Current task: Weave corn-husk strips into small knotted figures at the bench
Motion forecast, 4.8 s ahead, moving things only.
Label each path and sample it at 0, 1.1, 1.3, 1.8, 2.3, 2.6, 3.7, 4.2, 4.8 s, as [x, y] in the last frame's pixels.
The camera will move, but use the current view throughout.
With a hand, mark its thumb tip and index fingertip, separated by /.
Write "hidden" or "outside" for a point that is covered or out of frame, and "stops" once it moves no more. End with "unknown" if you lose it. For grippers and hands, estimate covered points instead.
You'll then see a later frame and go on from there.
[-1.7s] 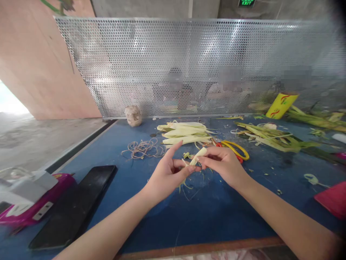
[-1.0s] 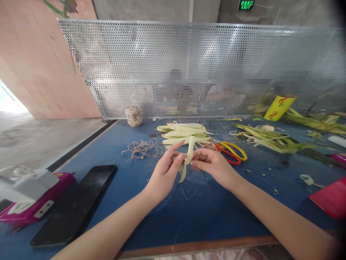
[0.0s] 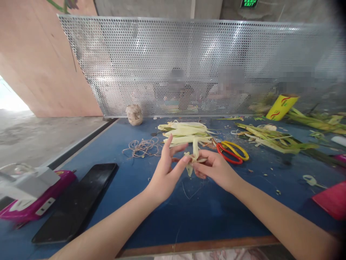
knotted corn-husk strip figure: [194, 160] [191, 157] [192, 159] [191, 161] [188, 157] [192, 159] [196, 166] [197, 170] [199, 167]
left hand: [187, 156]/[175, 135] [200, 174]/[180, 139] [194, 166]/[179, 135] [194, 163]/[177, 137] [188, 159]/[165, 133] [194, 162]/[177, 139] [201, 169]/[187, 146] [204, 175]/[196, 152] [195, 164]/[182, 141]
right hand: [189, 164]/[189, 164] [198, 153]/[193, 160] [194, 159]/[188, 155] [194, 161]/[190, 144] [195, 159]/[194, 137] [195, 163]/[193, 162] [196, 161]/[201, 163] [195, 158]/[200, 163] [192, 167]/[189, 158]

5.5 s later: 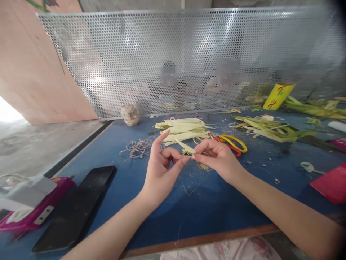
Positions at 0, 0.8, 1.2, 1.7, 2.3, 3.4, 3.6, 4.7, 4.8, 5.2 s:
knotted corn-husk strip figure: [194, 154] [193, 156] [191, 159] [198, 161] [192, 168] [194, 164] [194, 164] [189, 160] [188, 161] [188, 157]
left hand: [188, 158]/[170, 133] [198, 167]/[174, 138] [192, 166]/[173, 136] [201, 176]/[179, 140] [192, 161]/[176, 137] [191, 162]/[173, 136] [190, 161]/[173, 136] [193, 166]/[178, 139] [191, 165]/[185, 144] [184, 162]/[188, 155]
right hand: [192, 158]/[197, 156] [194, 160]/[200, 154] [189, 167]/[188, 161] [192, 165]/[193, 162] [188, 173]/[191, 180] [193, 157]/[191, 169] [192, 159]/[195, 169] [189, 161]/[188, 164] [188, 168]/[186, 162] [189, 164]/[187, 161]

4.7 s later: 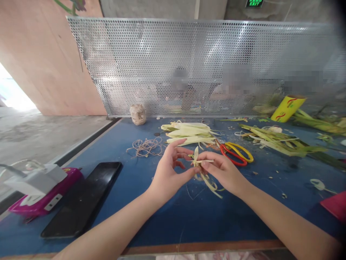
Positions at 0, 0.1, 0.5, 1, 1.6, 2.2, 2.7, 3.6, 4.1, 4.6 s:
knotted corn-husk strip figure: [196, 163] [195, 164] [195, 160] [195, 160] [194, 162] [194, 162] [195, 164] [201, 158] [197, 164] [197, 162]
left hand: [200, 169]/[187, 142] [198, 168]/[193, 147] [190, 164]/[195, 158] [192, 160]/[192, 150] [192, 165]/[191, 144] [191, 167]/[190, 141] [195, 165]/[186, 139] [184, 154]/[180, 146] [196, 161]/[176, 133] [196, 162]/[169, 135]
right hand: [196, 164]/[194, 166] [195, 171]/[193, 165] [195, 167]/[193, 164] [197, 168]/[192, 166] [199, 165]/[199, 168] [198, 163]/[198, 169] [200, 159]/[201, 171] [204, 160]/[201, 158] [198, 168]/[194, 167] [198, 166]/[194, 164]

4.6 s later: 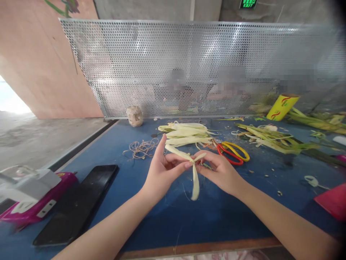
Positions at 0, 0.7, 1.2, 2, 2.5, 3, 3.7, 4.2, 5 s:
knotted corn-husk strip figure: [194, 162] [196, 170] [198, 168] [200, 166] [192, 163] [188, 159] [190, 165] [190, 163] [195, 166]
left hand: [192, 163]/[165, 136] [196, 170]/[171, 134] [194, 169]/[172, 135] [195, 169]/[174, 135] [188, 157]/[167, 136] [184, 155]/[166, 136] [193, 169]/[168, 140] [187, 166]/[185, 144] [185, 167]/[180, 137]
right hand: [194, 167]/[191, 165] [196, 161]/[199, 166] [197, 160]/[205, 166] [199, 156]/[207, 162] [194, 165]/[204, 156] [196, 170]/[200, 178] [197, 166]/[198, 174] [193, 170]/[191, 152] [201, 161]/[193, 160]

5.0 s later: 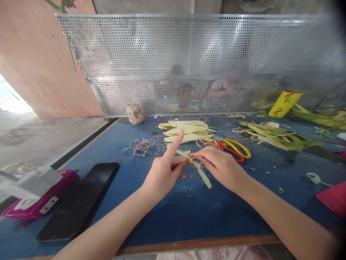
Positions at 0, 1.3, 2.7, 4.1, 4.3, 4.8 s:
knotted corn-husk strip figure: [195, 163] [186, 155] [188, 154] [190, 157] stops
left hand: [185, 164]/[179, 134] [187, 158]/[173, 142] [189, 157]/[173, 143] [192, 160]/[172, 143] [191, 161]/[174, 146] [189, 161]/[181, 151]
right hand: [201, 158]/[192, 157] [193, 176]/[191, 176] [195, 161]/[196, 164] [193, 158]/[198, 161] [194, 160]/[197, 162] [200, 167]/[191, 168]

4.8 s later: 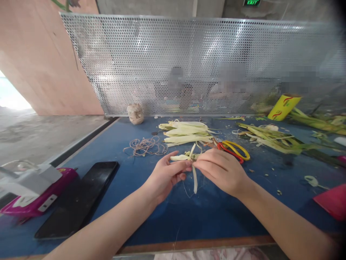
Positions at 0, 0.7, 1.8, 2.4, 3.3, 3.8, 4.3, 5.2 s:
left hand: [190, 162]/[182, 151] [190, 162]/[176, 148] [193, 160]/[183, 146] [193, 161]/[182, 148] [193, 164]/[178, 140] [195, 164]/[181, 143] [195, 159]/[187, 147] [192, 158]/[189, 153]
right hand: [200, 168]/[191, 168] [195, 163]/[196, 165] [194, 164]/[198, 162] [199, 165]/[198, 168] [195, 162]/[196, 163] [195, 162]/[198, 162] [193, 163]/[192, 155] [198, 162]/[195, 166]

